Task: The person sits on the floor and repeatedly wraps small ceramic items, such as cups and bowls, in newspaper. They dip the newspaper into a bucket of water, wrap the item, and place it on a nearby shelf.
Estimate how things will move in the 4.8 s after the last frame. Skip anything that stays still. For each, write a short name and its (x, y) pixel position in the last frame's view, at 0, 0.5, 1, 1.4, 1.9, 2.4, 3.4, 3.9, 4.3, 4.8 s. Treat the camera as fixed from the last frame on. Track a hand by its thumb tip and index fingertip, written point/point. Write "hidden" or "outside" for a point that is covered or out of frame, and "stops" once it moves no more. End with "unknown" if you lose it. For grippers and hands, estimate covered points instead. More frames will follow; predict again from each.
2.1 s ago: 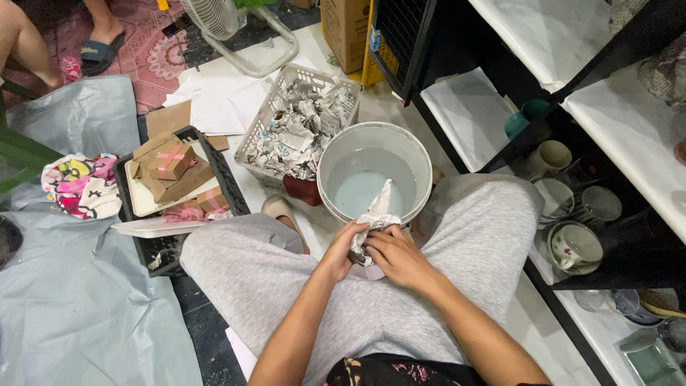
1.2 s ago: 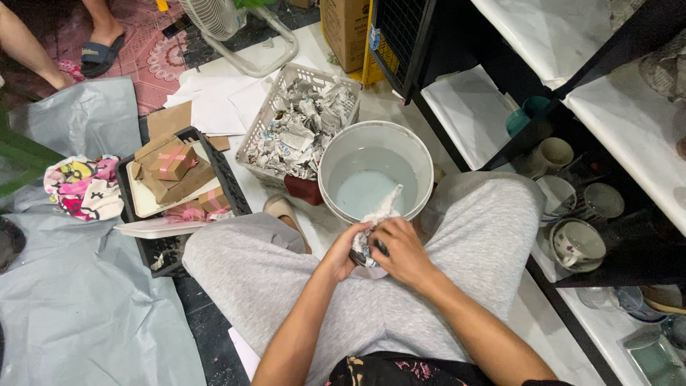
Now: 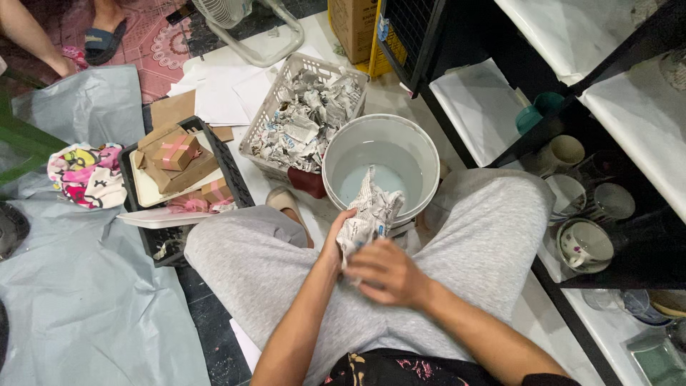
crumpled newspaper sheet: (368, 220) (371, 219) (373, 217) (375, 219) (380, 226) (376, 232) (373, 220) (375, 213) (383, 234) (387, 256)
small blue and white ceramic cup: hidden hidden hidden hidden hidden hidden hidden (414, 204) (566, 170) (649, 243)
left hand: (351, 209)/(372, 213) (348, 206)/(369, 208) (350, 208)/(371, 212) (353, 208)/(373, 214) (354, 217)/(375, 224) (359, 209)/(378, 221) (345, 201)/(366, 202) (354, 209)/(363, 203) (374, 222)/(368, 203) (381, 248)/(384, 219)
right hand: (354, 283)/(347, 268) (377, 255)/(374, 232) (389, 240)/(382, 221) (386, 240)/(384, 219) (374, 248)/(382, 226) (371, 269)/(378, 235) (383, 250)/(381, 223) (406, 235)/(416, 223) (529, 198)/(556, 195) (595, 261)/(628, 267)

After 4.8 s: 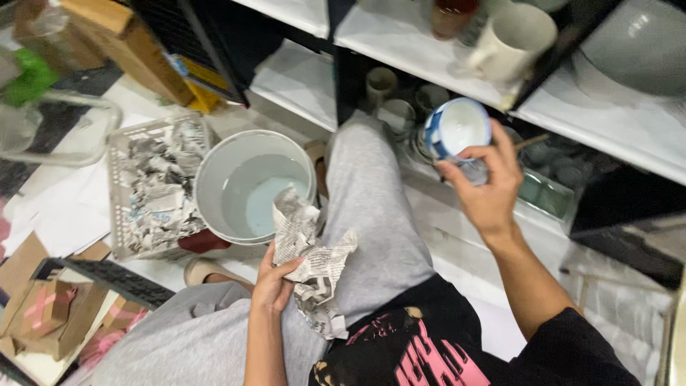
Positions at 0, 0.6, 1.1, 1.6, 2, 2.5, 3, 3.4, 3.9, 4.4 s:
crumpled newspaper sheet: (311, 263) (307, 262) (468, 303) (487, 296) (420, 249) (296, 270) (279, 256) (270, 246) (271, 242) (263, 239)
small blue and white ceramic cup: (458, 132) outside (661, 42) (643, 49) (658, 7) hidden hidden hidden hidden hidden
left hand: (299, 261)/(290, 232) (302, 266)/(295, 243) (460, 264)/(457, 239) (479, 260)/(483, 237) (389, 223)/(378, 198) (267, 239)/(264, 222) (246, 247)/(234, 226) (229, 252)/(213, 226) (234, 251)/(217, 227) (249, 247)/(245, 234)
right hand: (440, 167)/(462, 158) (630, 139)/(669, 137) (620, 71)/(659, 53) (612, 72)/(648, 66) (578, 82)/(574, 93) (276, 254)/(273, 239) (274, 228)/(273, 205) (271, 233)/(270, 220) (277, 224)/(279, 221) (267, 243)/(267, 204)

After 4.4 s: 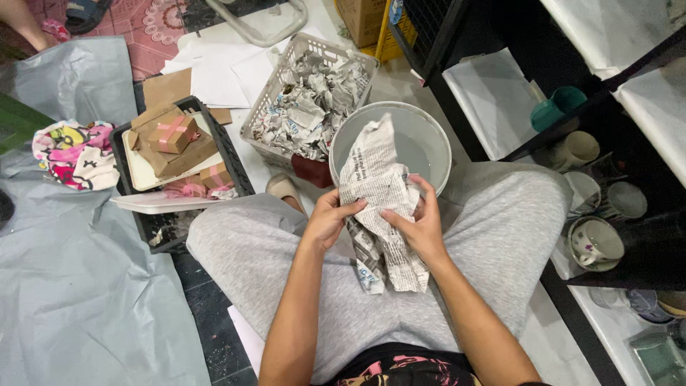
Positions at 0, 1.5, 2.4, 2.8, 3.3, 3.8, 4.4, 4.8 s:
crumpled newspaper sheet: (381, 206) (413, 234) (399, 218) (384, 221) (378, 225) (384, 227) (377, 212) (383, 202)
left hand: (363, 204)/(363, 190) (372, 232)/(384, 223) (381, 223)/(389, 205) (380, 228)/(385, 190) (366, 197)/(368, 184) (375, 203)/(378, 199) (368, 195)/(367, 198) (373, 205)/(366, 195)
right hand: (387, 213)/(408, 181) (403, 223)/(405, 204) (395, 227)/(411, 183) (376, 248)/(385, 200) (379, 236)/(379, 219) (382, 231)/(381, 221) (382, 222)/(400, 197) (382, 226)/(377, 214)

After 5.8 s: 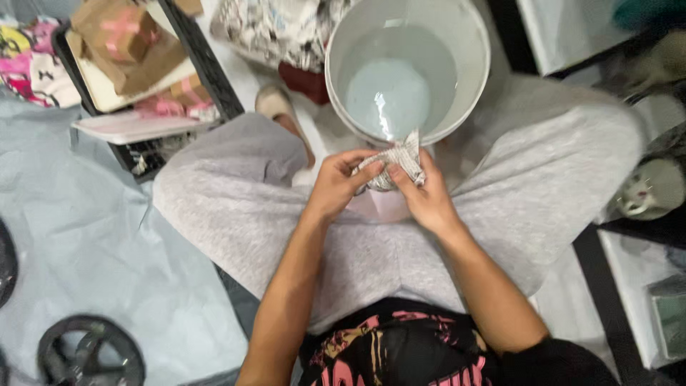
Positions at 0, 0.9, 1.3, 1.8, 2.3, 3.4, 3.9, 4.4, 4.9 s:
crumpled newspaper sheet: (392, 166) (395, 143) (394, 124) hidden hidden hidden hidden hidden hidden
left hand: (378, 169)/(381, 156) (385, 176)/(377, 171) (380, 134)/(382, 118) unknown
right hand: (391, 167)/(391, 148) (385, 134)/(375, 127) (385, 123)/(382, 110) (363, 143)/(365, 115) (359, 148)/(362, 120) (403, 152)/(414, 110) outside outside outside

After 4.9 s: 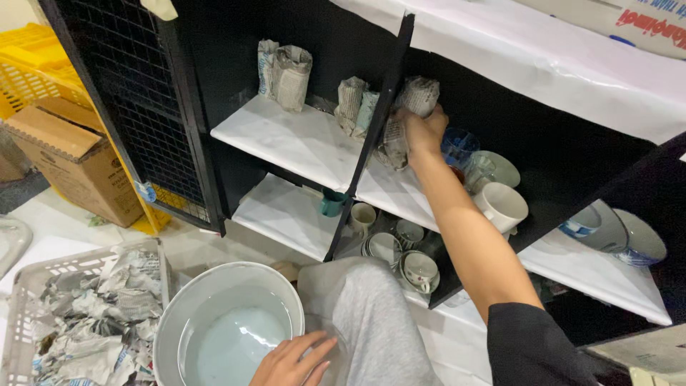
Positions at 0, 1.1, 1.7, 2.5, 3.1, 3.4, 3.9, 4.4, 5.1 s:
tall newspaper-wrapped item: (407, 118) (335, 264) outside outside outside outside outside outside outside
left hand: (324, 365)/(332, 340) (273, 354)/(276, 313) outside outside outside outside outside outside outside
right hand: (399, 113)/(415, 96) (314, 294)/(332, 277) outside outside outside outside (294, 379)/(288, 374) outside outside

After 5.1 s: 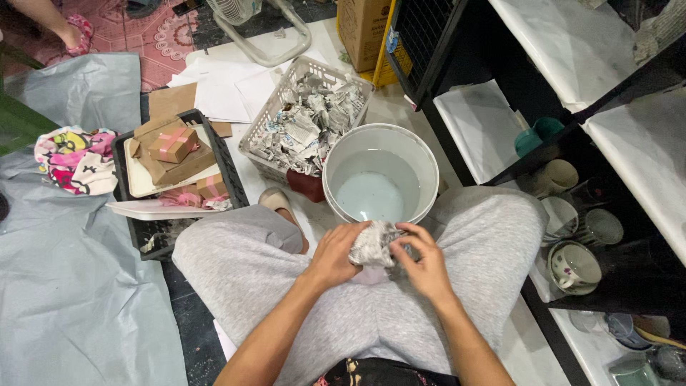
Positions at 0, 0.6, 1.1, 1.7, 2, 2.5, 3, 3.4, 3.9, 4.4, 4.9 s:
tall newspaper-wrapped item: (374, 246) (370, 244) (370, 244) (358, 232) (357, 232) (359, 237) (357, 229) (367, 222) (385, 252) (356, 220) (362, 218)
left hand: (361, 264)/(367, 221) (358, 259)/(364, 218) (360, 262)/(365, 219) (357, 258)/(348, 211) (351, 256)/(344, 210) (350, 259)/(353, 216) (352, 256)/(343, 209) (352, 255)/(343, 208) (365, 292)/(378, 243) (348, 256)/(337, 212) (348, 254)/(339, 210)
right hand: (396, 248)/(394, 243) (386, 252)/(388, 235) (393, 245)/(392, 239) (374, 229)/(374, 223) (375, 222)/(374, 217) (370, 236)/(369, 224) (375, 215)/(376, 216) (422, 180)/(415, 182) (433, 166)/(433, 167) (371, 223)/(377, 209) (374, 220)/(373, 211)

